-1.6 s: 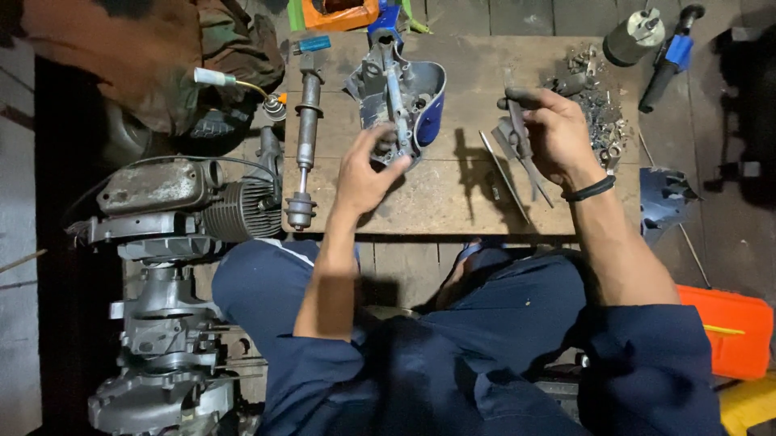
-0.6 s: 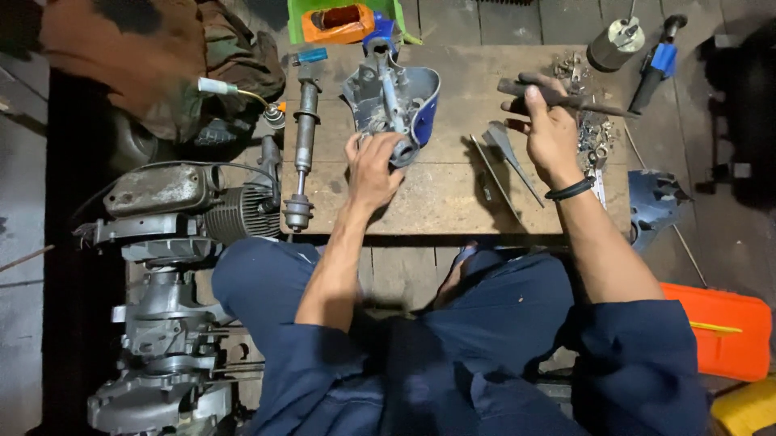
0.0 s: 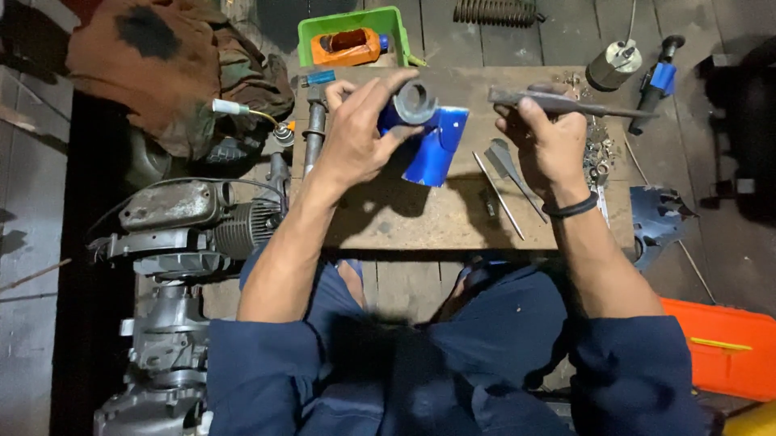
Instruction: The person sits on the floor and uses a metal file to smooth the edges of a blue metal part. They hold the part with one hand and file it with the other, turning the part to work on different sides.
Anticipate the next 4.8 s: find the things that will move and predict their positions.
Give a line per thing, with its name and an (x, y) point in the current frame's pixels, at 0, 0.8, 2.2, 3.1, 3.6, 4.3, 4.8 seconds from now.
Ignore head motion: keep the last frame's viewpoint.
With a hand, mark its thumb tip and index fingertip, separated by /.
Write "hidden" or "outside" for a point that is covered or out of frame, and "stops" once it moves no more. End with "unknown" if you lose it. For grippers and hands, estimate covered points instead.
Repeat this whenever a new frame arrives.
blue and gray metal housing: (424, 128) (395, 141) (401, 145) (398, 146) (399, 149) (397, 149) (402, 136)
long flat metal file: (565, 105) (498, 108) (513, 112) (505, 111) (496, 105) (496, 111) (494, 121)
left hand: (424, 130)/(409, 74) (397, 154)/(385, 102) (407, 163)/(398, 108) (408, 163)/(396, 108) (407, 166)/(399, 113) (403, 165)/(395, 113) (412, 157)/(391, 105)
right hand: (522, 99)/(525, 96) (438, 113)/(449, 119) (462, 115)/(461, 125) (452, 123)/(455, 129) (448, 118)/(452, 128) (437, 126)/(443, 131) (442, 125)/(447, 140)

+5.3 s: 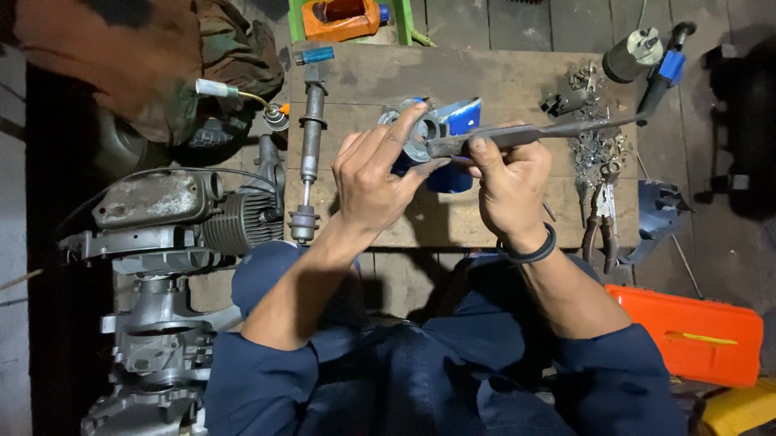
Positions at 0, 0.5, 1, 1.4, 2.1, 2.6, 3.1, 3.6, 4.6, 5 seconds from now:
long flat metal file: (533, 133) (550, 114) (549, 125) (546, 136) (545, 129) (533, 147) (526, 155) (522, 162) (551, 142) (484, 174)
left hand: (443, 158)/(421, 107) (443, 162)/(427, 112) (444, 164)/(428, 116) (447, 160)/(426, 113) (447, 159)/(422, 113) (441, 157)/(418, 115) (433, 160)/(417, 119) (420, 162)/(417, 118) (448, 148)/(405, 107) (448, 159)/(395, 124)
right hand: (474, 134)/(474, 153) (488, 117)/(488, 135) (487, 130)/(488, 145) (485, 133)/(486, 146) (488, 129)/(486, 145) (477, 141)/(477, 158) (465, 146)/(470, 162) (461, 148)/(464, 166) (510, 119)/(491, 125) (464, 148)/(464, 118)

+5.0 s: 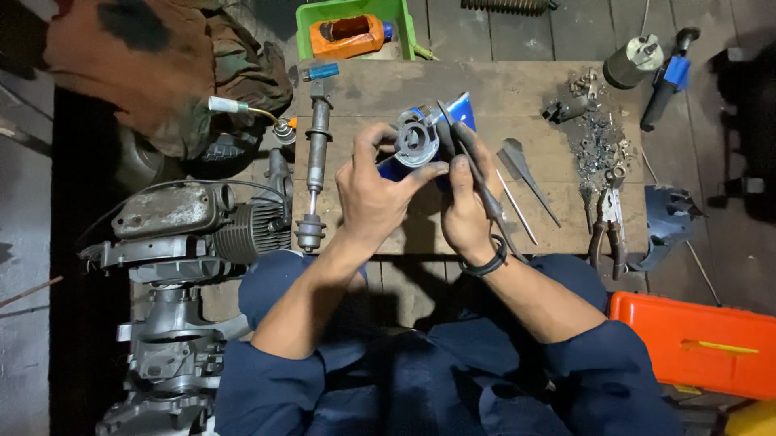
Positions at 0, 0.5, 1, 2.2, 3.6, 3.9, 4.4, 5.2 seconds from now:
blue and gray metal housing: (426, 140) (425, 141) (427, 139) (445, 161) (445, 152) (441, 143) stops
long flat metal file: (478, 179) (478, 180) (479, 172) (574, 142) (560, 142) (540, 178) (533, 173) (537, 187)
left hand: (443, 165)/(391, 133) (398, 142)/(397, 149) (381, 118)/(372, 108) (452, 180)/(438, 118) (453, 174)/(442, 116) (449, 165)/(433, 107) (445, 165)/(428, 110) (445, 168)/(433, 114)
right hand: (458, 154)/(457, 125) (458, 156)/(456, 124) (460, 150)/(458, 125) (519, 134)/(527, 136) (486, 140)/(489, 137) (475, 164)/(488, 157) (485, 158)/(494, 135) (485, 162)/(498, 161)

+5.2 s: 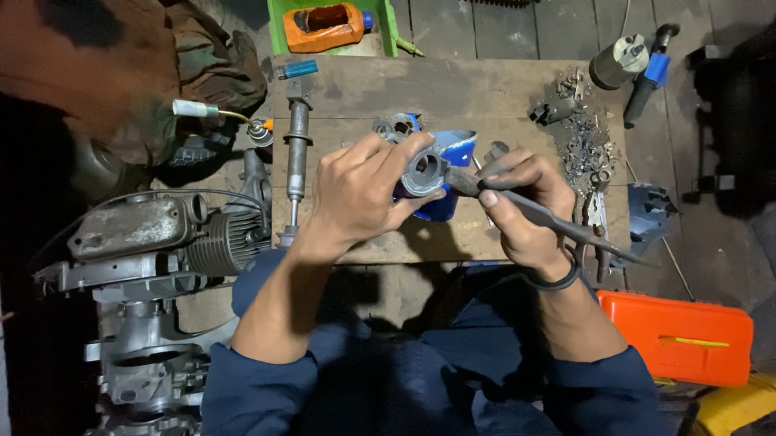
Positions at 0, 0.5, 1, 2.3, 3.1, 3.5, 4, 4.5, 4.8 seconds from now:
blue and gray metal housing: (433, 172) (438, 166) (450, 159) stops
long flat metal file: (538, 214) (550, 210) (561, 211) (556, 205) (553, 205) stops
left hand: (441, 194)/(429, 137) (447, 186)/(434, 135) (462, 184)/(443, 136) (455, 187)/(439, 136) stops
right hand: (483, 186)/(497, 185) (489, 181)/(507, 186) (500, 177)/(518, 183) (496, 181)/(513, 185) (497, 181)/(510, 185) (490, 183)/(499, 185) (485, 186)/(496, 188) (490, 185)/(500, 186) (491, 183)/(498, 186)

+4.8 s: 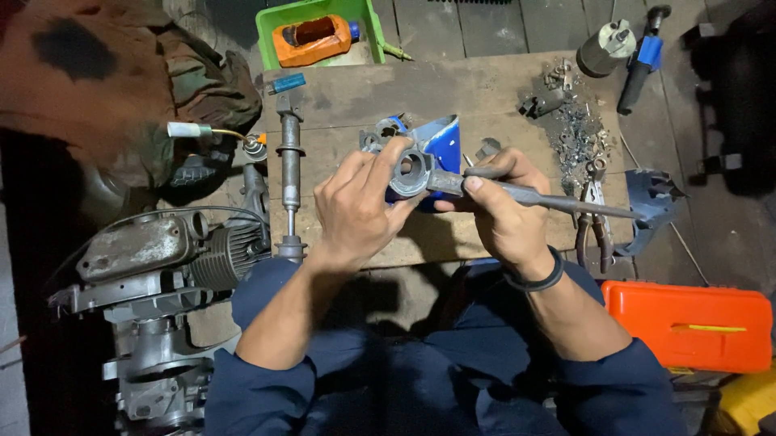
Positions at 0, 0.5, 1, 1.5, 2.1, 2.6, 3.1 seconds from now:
long flat metal file: (526, 196) (516, 191) (524, 182) (513, 204) (543, 191) (538, 193) (530, 217)
left hand: (429, 186)/(408, 141) (427, 185)/(405, 139) (420, 179)/(393, 135) (426, 187)/(403, 131) (429, 190)/(407, 137) stops
right hand: (467, 180)/(476, 183) (460, 175)/(465, 170) (470, 163)/(484, 148) (458, 183)/(473, 163) (494, 159)/(487, 183) (485, 164)/(484, 183) (468, 179)/(473, 187)

